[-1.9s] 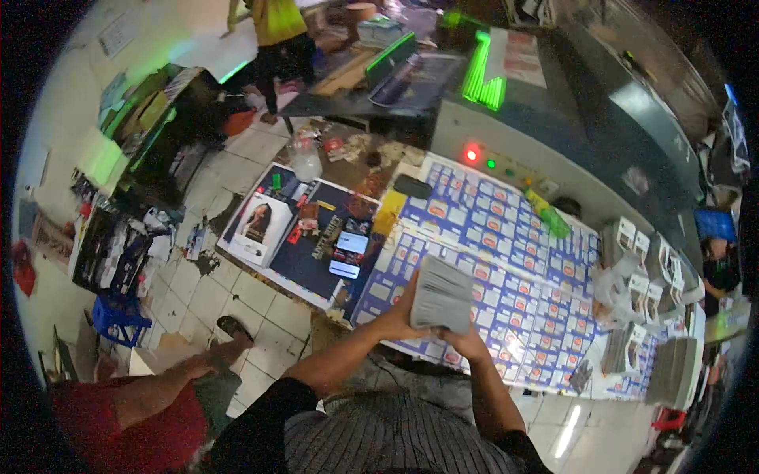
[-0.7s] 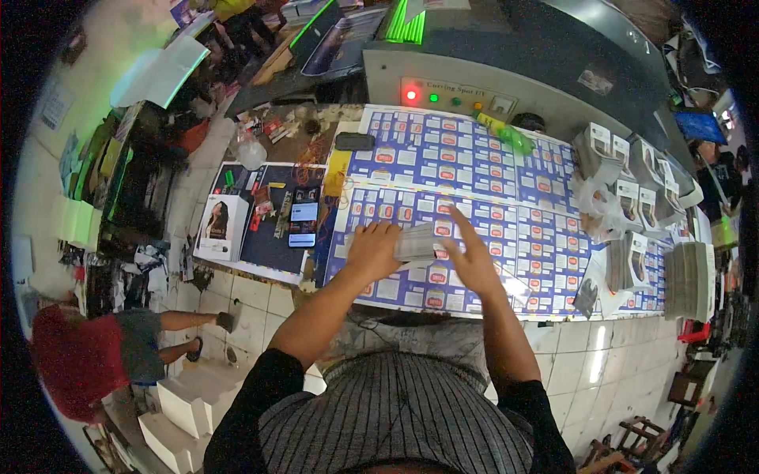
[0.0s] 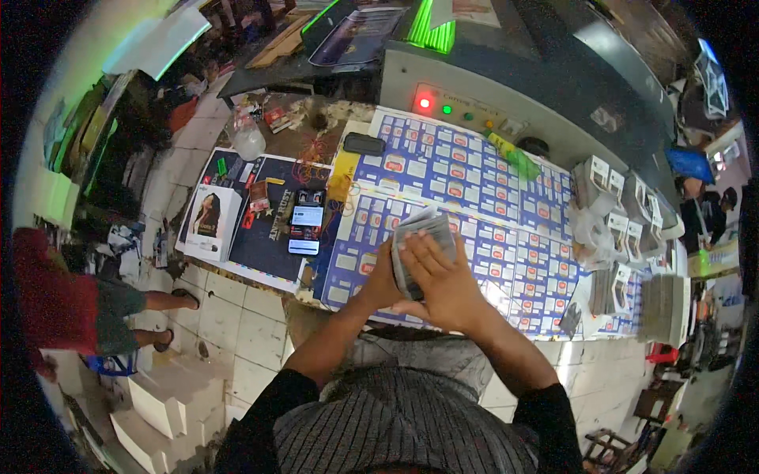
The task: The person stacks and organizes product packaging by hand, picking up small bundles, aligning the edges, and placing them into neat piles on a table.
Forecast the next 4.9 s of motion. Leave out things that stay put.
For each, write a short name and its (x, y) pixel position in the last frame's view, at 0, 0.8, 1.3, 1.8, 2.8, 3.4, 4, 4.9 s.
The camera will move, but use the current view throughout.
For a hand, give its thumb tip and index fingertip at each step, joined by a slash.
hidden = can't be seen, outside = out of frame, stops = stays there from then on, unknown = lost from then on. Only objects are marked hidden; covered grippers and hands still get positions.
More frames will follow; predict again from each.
stack of printed packaging cards: (422, 246) (433, 259) (426, 263) (421, 259) (441, 269) (405, 333) (424, 293) (420, 275)
left hand: (433, 279)/(420, 223) (412, 276)/(416, 235) (428, 264)/(415, 230) (408, 290)/(396, 229) (422, 282)/(422, 251) (406, 307)/(409, 281) (392, 278)/(380, 249) (393, 298)/(380, 248)
right hand: (397, 300)/(411, 239) (436, 273)/(458, 231) (447, 284)/(454, 242) (422, 285)/(441, 244) (441, 301)/(477, 247) (439, 331)/(439, 302) (448, 292)/(447, 276) (435, 297)/(468, 256)

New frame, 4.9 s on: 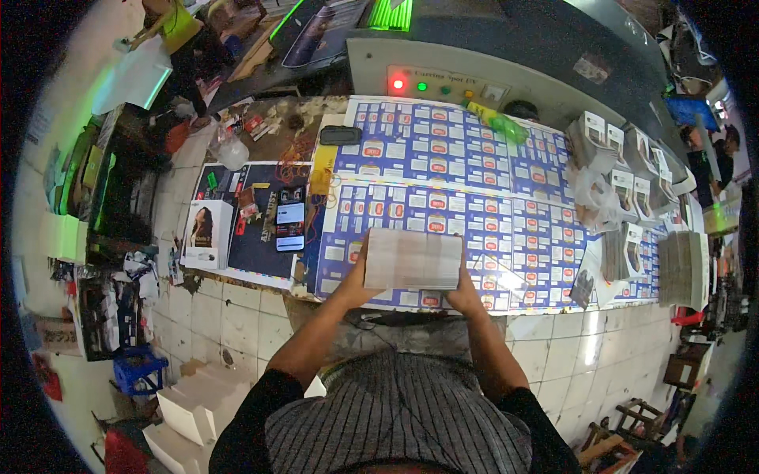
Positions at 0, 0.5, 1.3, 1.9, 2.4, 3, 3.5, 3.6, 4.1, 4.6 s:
stack of printed packaging cards: (413, 260) (398, 258) (405, 243) (399, 246) (390, 243) (377, 241) (444, 270) (448, 274) (449, 276) (428, 282)
left hand: (387, 285)/(370, 236) (378, 275)/(369, 235) (398, 269)/(379, 225) (394, 273)/(378, 228) (372, 250)/(385, 246) (365, 261)/(358, 235) (412, 293)/(381, 262) (414, 295)/(385, 265) (418, 298)/(385, 269) (415, 308)/(387, 259)
right hand: (431, 280)/(460, 234) (422, 261)/(438, 212) (406, 255)/(416, 219) (402, 276)/(418, 224) (399, 254)/(420, 243) (390, 276)/(421, 248) (439, 272)/(433, 243) (437, 276)/(433, 246) (442, 266)/(433, 243) (466, 332)/(469, 253)

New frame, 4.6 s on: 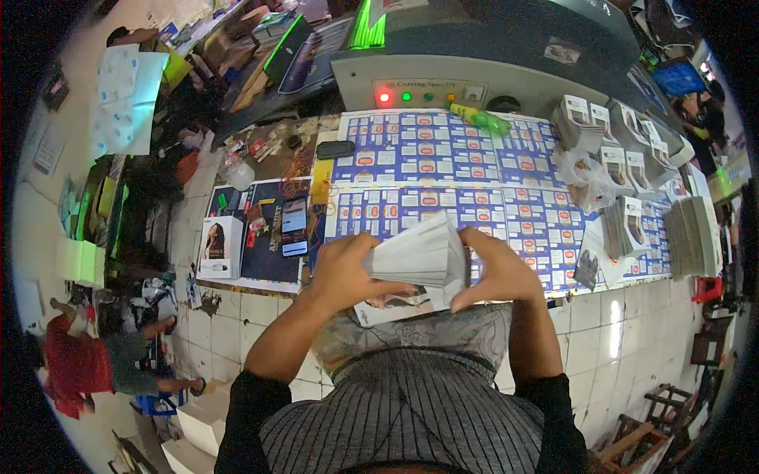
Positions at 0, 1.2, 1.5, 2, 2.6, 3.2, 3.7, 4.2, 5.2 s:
stack of printed packaging cards: (415, 263) (423, 227) (359, 243) (341, 265) (336, 290) (353, 271) (363, 295) (358, 300) (370, 301)
left hand: (405, 289)/(377, 246) (326, 253)/(388, 210) (355, 218)/(387, 197) (333, 239)/(364, 212) (340, 267)/(390, 244) (361, 268)/(393, 237) (398, 260)/(411, 235) (399, 263)/(411, 240) (391, 260)/(408, 242)
right hand: (454, 307)/(453, 235) (447, 265)/(469, 238) (384, 289)/(398, 249) (431, 367)/(392, 271) (389, 357)/(374, 238) (379, 308)/(380, 242) (397, 335)/(396, 247) (388, 340)/(396, 262) (394, 309)/(413, 259)

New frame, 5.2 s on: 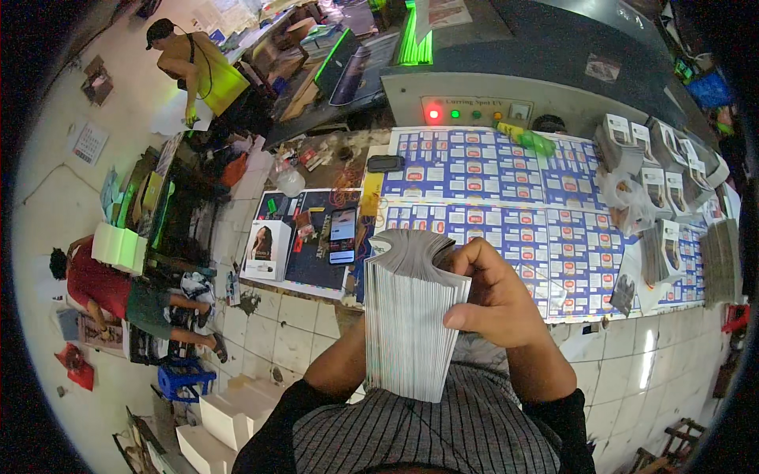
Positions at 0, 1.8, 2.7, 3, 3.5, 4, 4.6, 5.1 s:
left hand: (434, 274)/(450, 257) (411, 258)/(438, 250) unknown
right hand: (434, 320)/(455, 274) (433, 327)/(456, 286) (439, 312)/(452, 279) (435, 309)/(453, 278) (424, 326)/(448, 281) (421, 321)/(445, 276) (434, 296)/(446, 264) (421, 318)/(445, 273)

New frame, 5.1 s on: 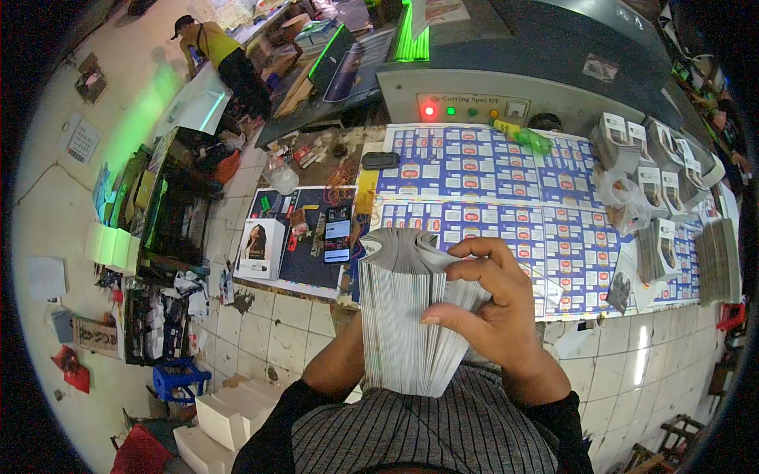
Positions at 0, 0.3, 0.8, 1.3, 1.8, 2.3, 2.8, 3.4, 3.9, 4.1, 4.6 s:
right hand: (424, 319)/(448, 273) (424, 317)/(445, 273) (427, 313)/(449, 274) (443, 294)/(452, 269) (426, 313)/(455, 272) (429, 308)/(455, 273) (435, 304)/(464, 278) (427, 323)/(468, 282) (425, 311)/(460, 281) (430, 307)/(464, 279) (436, 308)/(462, 284)

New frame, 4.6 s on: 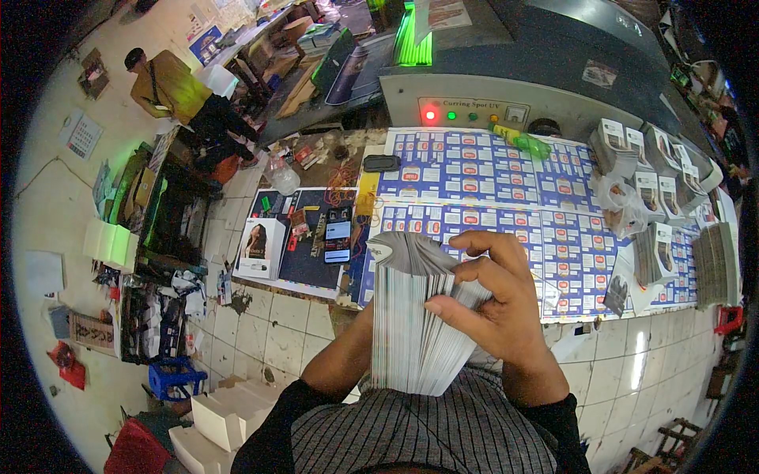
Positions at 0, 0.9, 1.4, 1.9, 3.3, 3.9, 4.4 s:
left hand: (435, 252)/(453, 232) (434, 256)/(450, 241) (435, 257)/(450, 240) (442, 274)/(450, 241) (427, 278)/(443, 244) (418, 257)/(442, 236) (420, 260)/(441, 241)
right hand: (437, 304)/(463, 280) (426, 314)/(456, 280) (427, 311)/(455, 281) (455, 287)/(459, 272) (442, 293)/(455, 274) (421, 309)/(457, 274) (425, 302)/(457, 273)

